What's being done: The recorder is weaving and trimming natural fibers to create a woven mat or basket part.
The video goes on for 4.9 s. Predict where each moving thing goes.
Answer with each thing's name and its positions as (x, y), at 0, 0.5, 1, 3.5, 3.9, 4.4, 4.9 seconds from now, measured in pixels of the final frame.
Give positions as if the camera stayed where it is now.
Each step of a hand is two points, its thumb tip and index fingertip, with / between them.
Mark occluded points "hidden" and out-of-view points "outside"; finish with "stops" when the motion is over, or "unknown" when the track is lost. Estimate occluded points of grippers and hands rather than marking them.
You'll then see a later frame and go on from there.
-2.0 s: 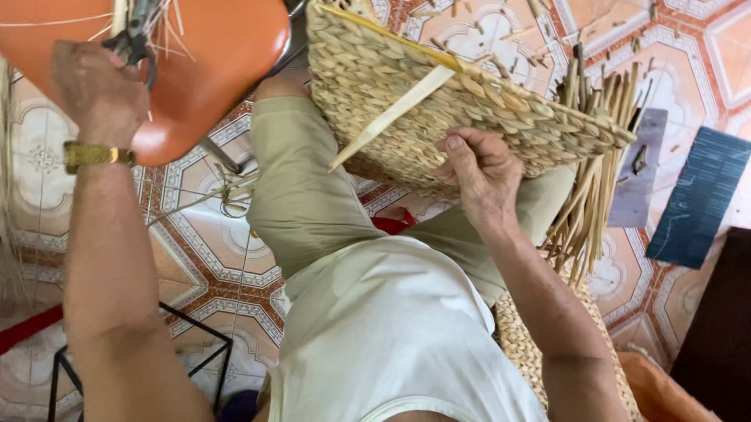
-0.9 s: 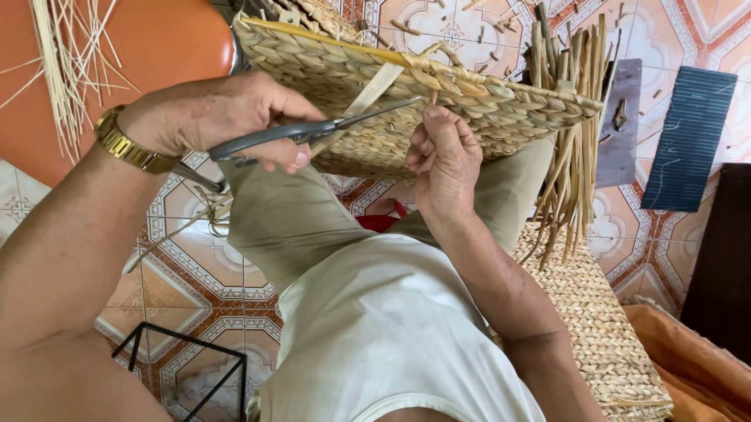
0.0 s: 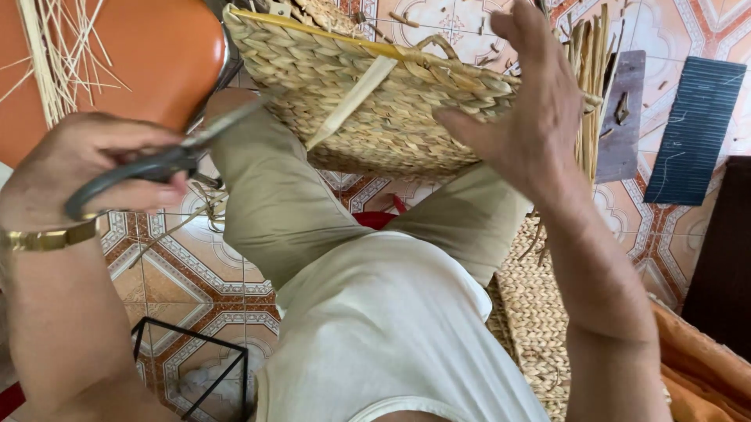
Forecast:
black-handled scissors: (185, 152) (87, 123) (69, 123) stops
woven fiber panel with yellow rim: (393, 108) (381, 106) (384, 112) stops
flat pale fiber strip: (351, 101) (351, 101) (351, 101) (428, 17) (415, 19) (412, 38) (399, 39)
left hand: (170, 197)/(189, 156) (95, 160)/(86, 153) (187, 118)/(176, 93) outside (399, 12)/(395, 3) (368, 47)/(375, 21) (362, 78)/(362, 86)
right hand: (443, 100)/outside (393, 84)/(406, 47) (392, 73)/(400, 54) (386, 52)/(394, 56) (390, 57)/(398, 59) (385, 70)/(393, 53) (386, 71)/(393, 53)

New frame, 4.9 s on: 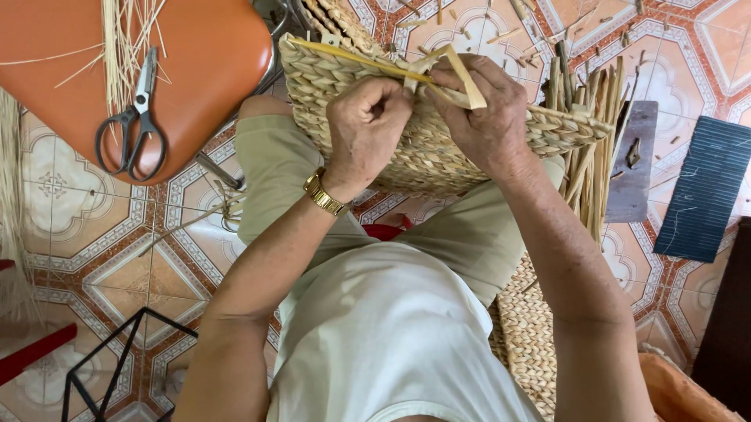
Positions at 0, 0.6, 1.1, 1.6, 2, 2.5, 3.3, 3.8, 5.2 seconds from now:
flat pale fiber strip: (452, 61) (397, 104) (386, 116) (412, 101) (412, 101) (370, 168) (396, 91) (385, 95) (374, 113)
left hand: (403, 93)/(401, 101) (402, 123)/(382, 105) (384, 145)/(375, 132) (551, 266)/(596, 308) (430, 123)/(421, 67) (470, 91)/(436, 81) (381, 103)/(369, 86) (385, 105)/(379, 114) (374, 125)/(369, 130)
right hand: (428, 89)/(437, 74) (429, 84)/(439, 74) (449, 72)/(455, 55) (473, 97)/(488, 43) (481, 129)/(501, 49) (467, 96)/(484, 83) (463, 84)/(461, 72) (453, 79)/(468, 85) (418, 82)/(426, 77)

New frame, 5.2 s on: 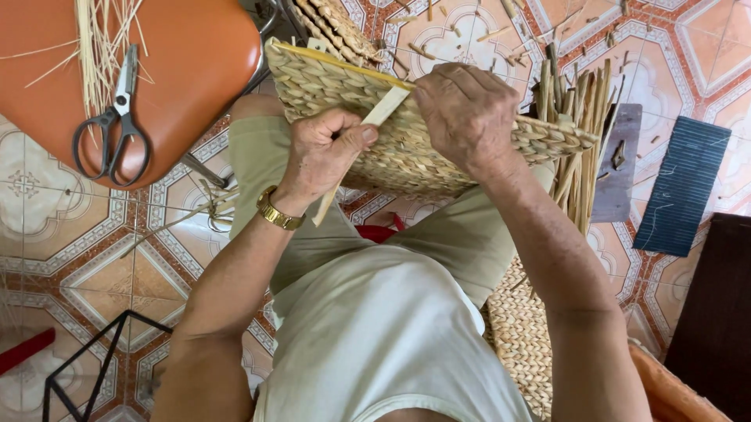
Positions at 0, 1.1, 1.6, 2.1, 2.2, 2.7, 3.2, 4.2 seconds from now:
flat pale fiber strip: (373, 120) (416, 66) (430, 32) (421, 35) (420, 39) (431, 46) (397, 69) (355, 111)
left hand: (372, 130)/(367, 136) (425, 17)/outside (403, 6)/(406, 10) outside/(408, 16) (415, 7)/(404, 29) (363, 56)/(395, 34) (380, 125)/(373, 120) (343, 119)/(341, 131)
right hand: (416, 88)/(423, 83) (404, 82)/(409, 80) (404, 80)/(413, 79) (408, 74)/(416, 72) (407, 74)/(416, 73) (420, 79)/(423, 81) (423, 78)/(429, 67) (405, 97)/(419, 84)

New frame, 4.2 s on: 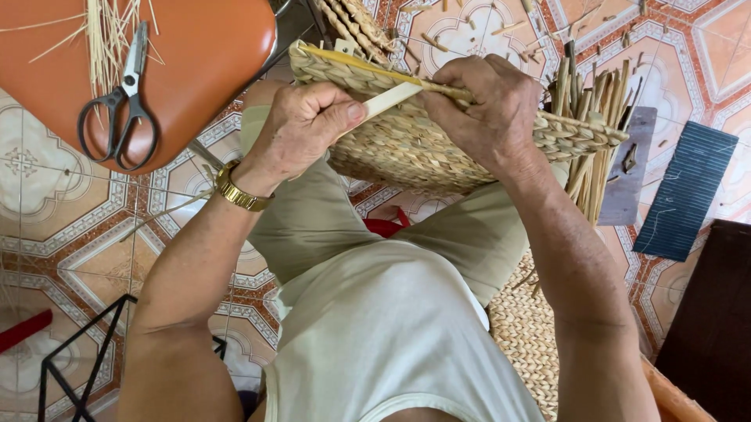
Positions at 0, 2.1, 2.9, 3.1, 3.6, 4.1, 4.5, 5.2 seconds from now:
flat pale fiber strip: (378, 104) (432, 24) (424, 46) (430, 37) (375, 111) (349, 110) (355, 123) (386, 68)
left hand: (361, 112)/(357, 124) (408, 1)/outside (419, 43)/(418, 39) (383, 73)/(404, 44) (355, 170)/(358, 167) (291, 150)/(295, 147) (310, 184)/(314, 183) unknown
right hand: (425, 91)/(440, 79) (409, 68)/(415, 64) (417, 72)/(425, 72) (426, 71)/(428, 88) (426, 66)/(439, 91) (399, 85)/(406, 78) (410, 81)/(408, 78) (394, 71)/(399, 61)

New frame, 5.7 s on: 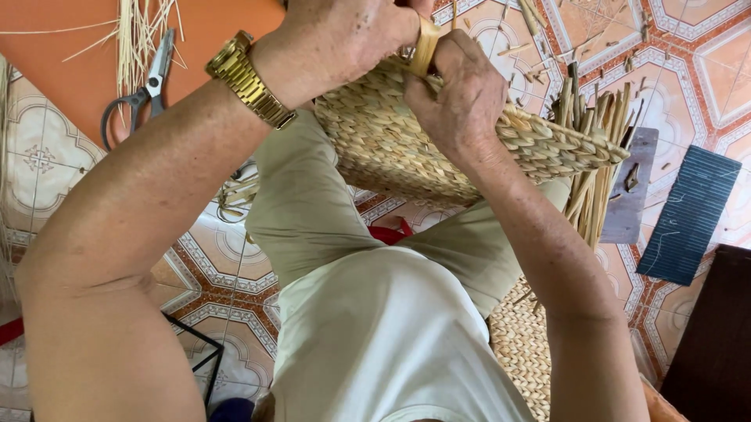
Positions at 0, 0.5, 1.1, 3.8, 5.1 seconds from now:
flat pale fiber strip: (425, 45) (433, 41) (424, 52) (416, 49) (410, 52)
left hand: (410, 13)/(421, 11) (432, 12)/(428, 17) (393, 72)/(382, 63) (414, 23)/(421, 20) (396, 31)/(402, 42)
right hand: (419, 70)/(430, 68) (414, 76)/(431, 62) (414, 75)/(424, 75) (398, 79)/(406, 76) (398, 81)/(411, 55)

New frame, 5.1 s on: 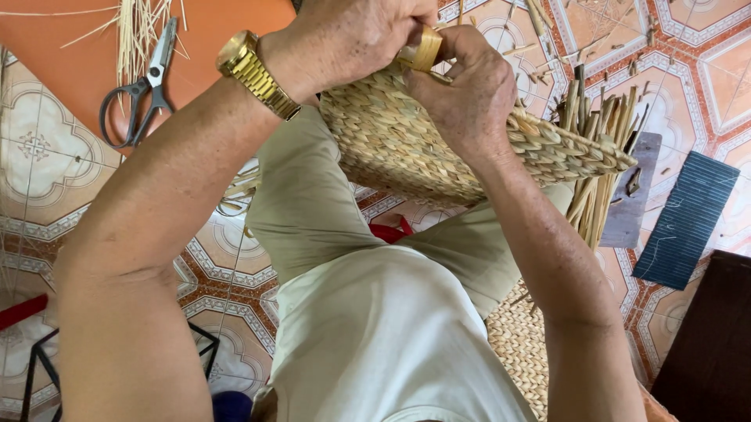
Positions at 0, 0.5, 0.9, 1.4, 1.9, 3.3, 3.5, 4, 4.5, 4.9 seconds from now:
flat pale fiber strip: (426, 48) (422, 57) (428, 50) (425, 50) (412, 57) (390, 81) (380, 86) (388, 102) (431, 27) (396, 12)
left hand: (412, 26)/(418, 37) (410, 38)/(406, 50) (406, 50)/(418, 21) (401, 42)/(402, 44) (393, 73)/(390, 67) (380, 91)/(380, 99) (356, 102)/(357, 115) (362, 133)/(354, 157) (400, 32)/(390, 6) (394, 42)/(372, 47)
right hand: (411, 77)/(426, 51) (410, 73)/(422, 45) (409, 73)/(412, 60) (408, 66)/(419, 41) (413, 73)/(410, 48) (419, 63)/(426, 84) (423, 65)/(432, 70) (425, 70)/(426, 73) (408, 76)/(412, 86) (409, 69)/(416, 61)

